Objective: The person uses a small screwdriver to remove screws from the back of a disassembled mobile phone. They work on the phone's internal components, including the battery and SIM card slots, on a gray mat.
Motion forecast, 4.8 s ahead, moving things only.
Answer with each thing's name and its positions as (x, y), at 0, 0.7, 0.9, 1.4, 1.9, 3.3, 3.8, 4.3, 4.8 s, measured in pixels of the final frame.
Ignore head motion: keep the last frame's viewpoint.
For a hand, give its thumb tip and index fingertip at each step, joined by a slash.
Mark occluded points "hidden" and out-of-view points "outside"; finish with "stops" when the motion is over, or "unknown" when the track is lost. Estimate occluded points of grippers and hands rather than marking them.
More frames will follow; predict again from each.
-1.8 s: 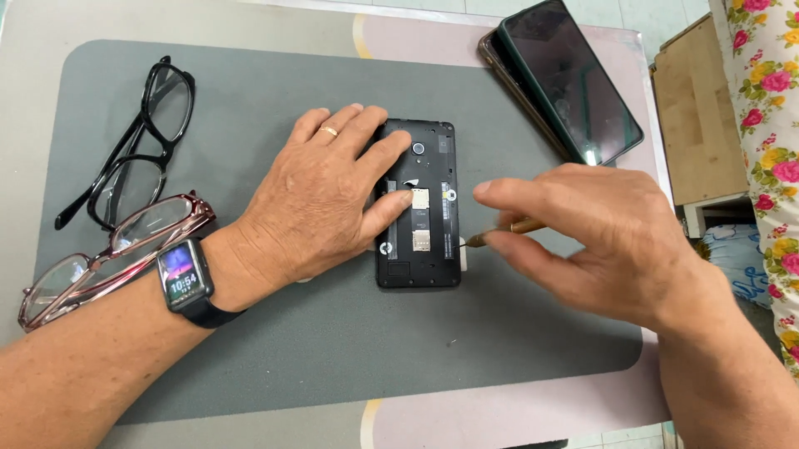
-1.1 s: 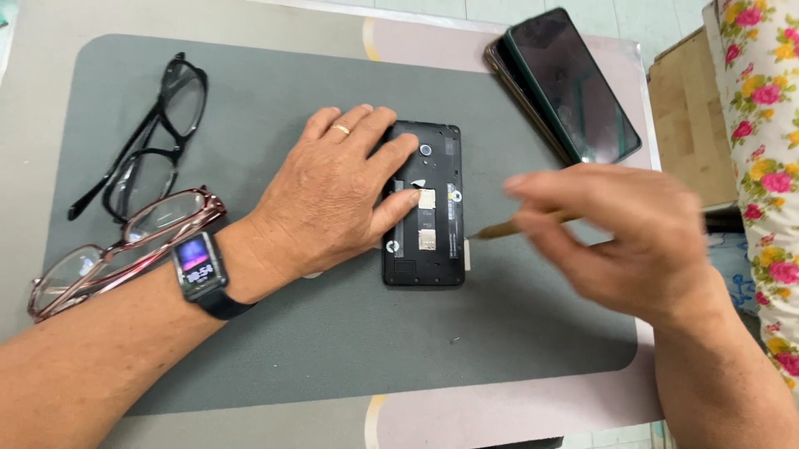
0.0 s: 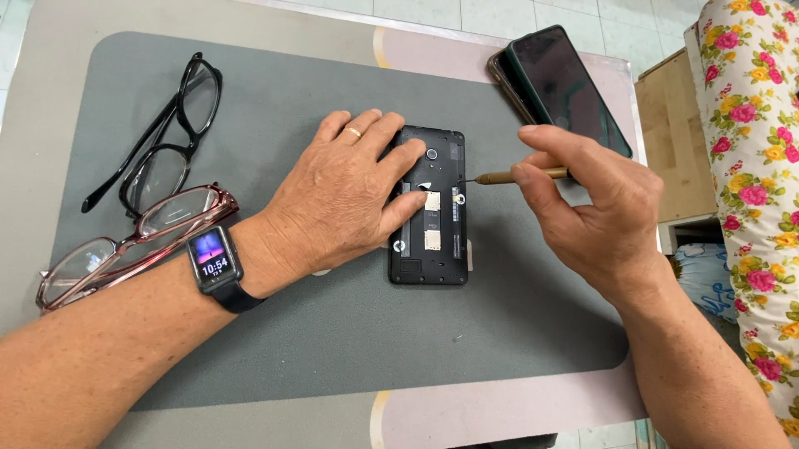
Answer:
small brass-colored screwdriver: (512, 177) (512, 176) (512, 178) (485, 159) (507, 132) (516, 145) (514, 153) stops
right hand: (521, 161)/(527, 136) (520, 162)/(522, 139) (518, 163)/(516, 144) (495, 134)/(463, 120) (498, 132)/(468, 100) (517, 151)/(473, 126) (499, 144)/(462, 115) (514, 158)/(446, 121) (506, 146)/(460, 126)

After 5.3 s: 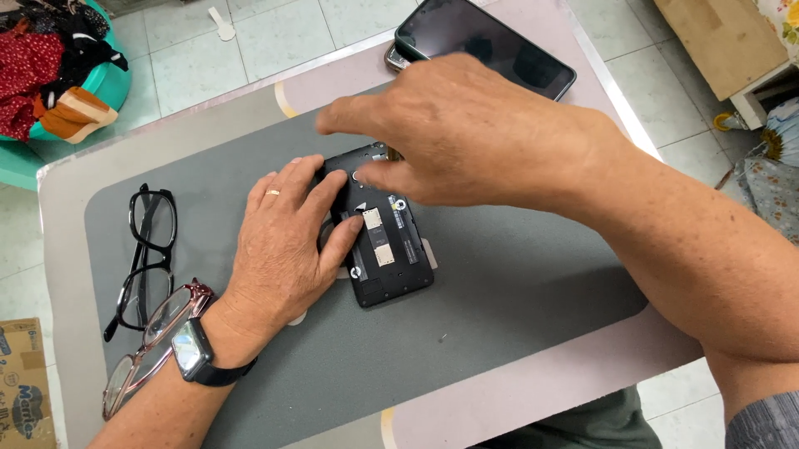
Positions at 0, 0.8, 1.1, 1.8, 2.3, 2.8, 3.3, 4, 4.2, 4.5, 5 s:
right hand: (378, 160)/(335, 131) (386, 159)/(398, 165) (401, 148)/(344, 144) (369, 156)/(334, 128) (389, 158)/(342, 133) (387, 159)/(393, 162) (403, 158)/(323, 146) (375, 156)/(357, 146) (401, 163)/(333, 160) (390, 159)/(335, 142) (382, 163)/(323, 140)

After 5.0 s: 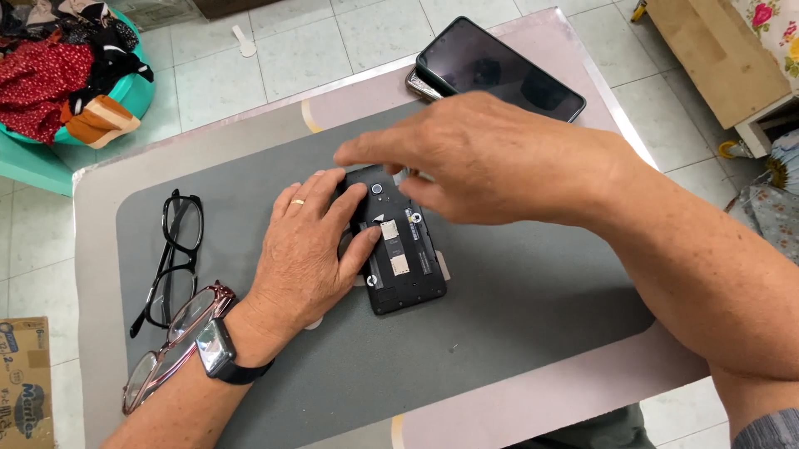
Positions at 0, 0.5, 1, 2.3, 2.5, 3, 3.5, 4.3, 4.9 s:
small brass-colored screwdriver: (413, 173) (413, 180) (414, 171) (422, 165) (434, 131) (434, 119) (422, 136) (410, 132) hidden
right hand: (403, 178)/(349, 154) (400, 200)/(340, 168) (398, 190)/(356, 153) (402, 180)/(376, 147) (408, 152)/(376, 118) (414, 125)/(386, 100) (404, 140)/(378, 117) (402, 116)/(357, 89) (371, 136)/(313, 98)

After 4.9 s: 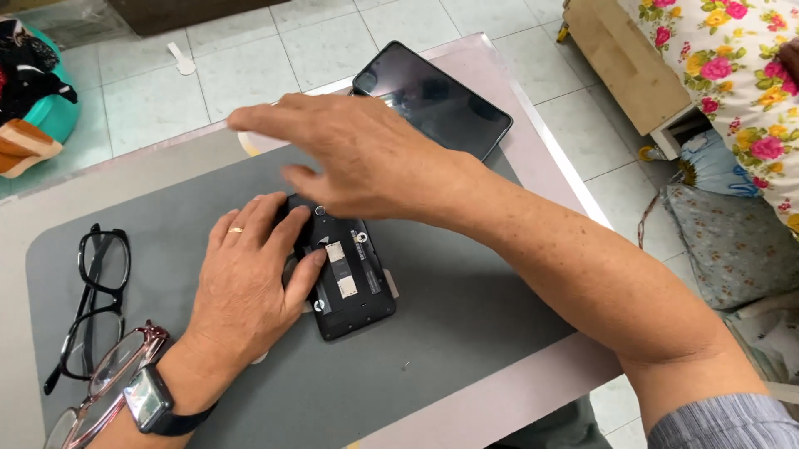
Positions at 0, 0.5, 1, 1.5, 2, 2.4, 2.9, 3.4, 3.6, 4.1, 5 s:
right hand: (306, 160)/(241, 124) (318, 150)/(276, 140) (329, 145)/(281, 113) (328, 136)/(271, 129) (341, 147)/(268, 157) (341, 138)/(271, 141) (345, 143)/(264, 143) (361, 157)/(286, 175) (345, 135)/(338, 150) (340, 130)/(339, 147) (350, 147)/(305, 161)

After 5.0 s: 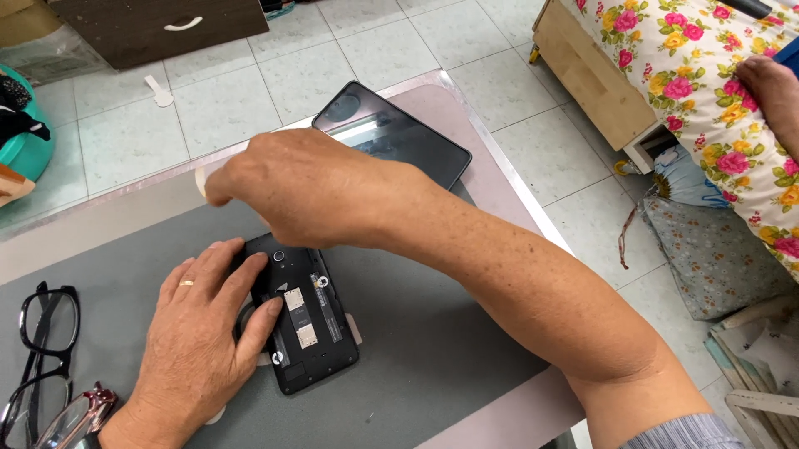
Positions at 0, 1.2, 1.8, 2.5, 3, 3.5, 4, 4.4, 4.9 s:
small brass-colored screwdriver: hidden (294, 206) (288, 199) (295, 201) (298, 202) (300, 202) (274, 186) (271, 186) (289, 213)
right hand: (299, 193)/(252, 209) (266, 184)/(262, 178) (273, 194)/(243, 184) (291, 208)/(233, 202) (284, 199)/(215, 213) (273, 184)/(289, 187) (245, 194)/(247, 177) (247, 180)/(241, 163) (277, 195)/(259, 183)

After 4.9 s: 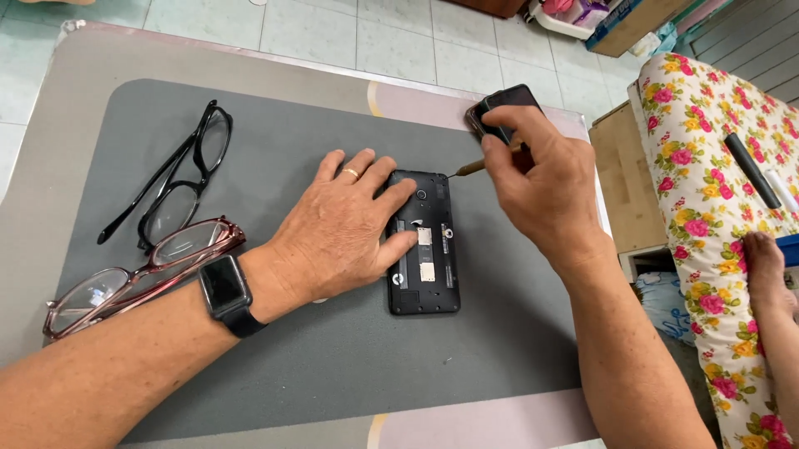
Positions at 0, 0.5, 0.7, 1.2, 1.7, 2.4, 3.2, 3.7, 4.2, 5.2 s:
small brass-colored screwdriver: (489, 161) (503, 187) (511, 180) stops
black phone with back cover removed: (422, 241) (436, 264) (439, 266) stops
left hand: (415, 235)/(408, 187) (425, 268)/(423, 211) (426, 271)/(424, 209) stops
right hand: (489, 142)/(484, 125) (494, 170)/(487, 154) (508, 170)/(497, 146) (504, 162)/(500, 143) (500, 163)/(499, 141) (508, 180)/(499, 156) (510, 187)/(490, 148) (515, 192)/(494, 133) (514, 180)/(492, 137) (498, 168)/(499, 147)

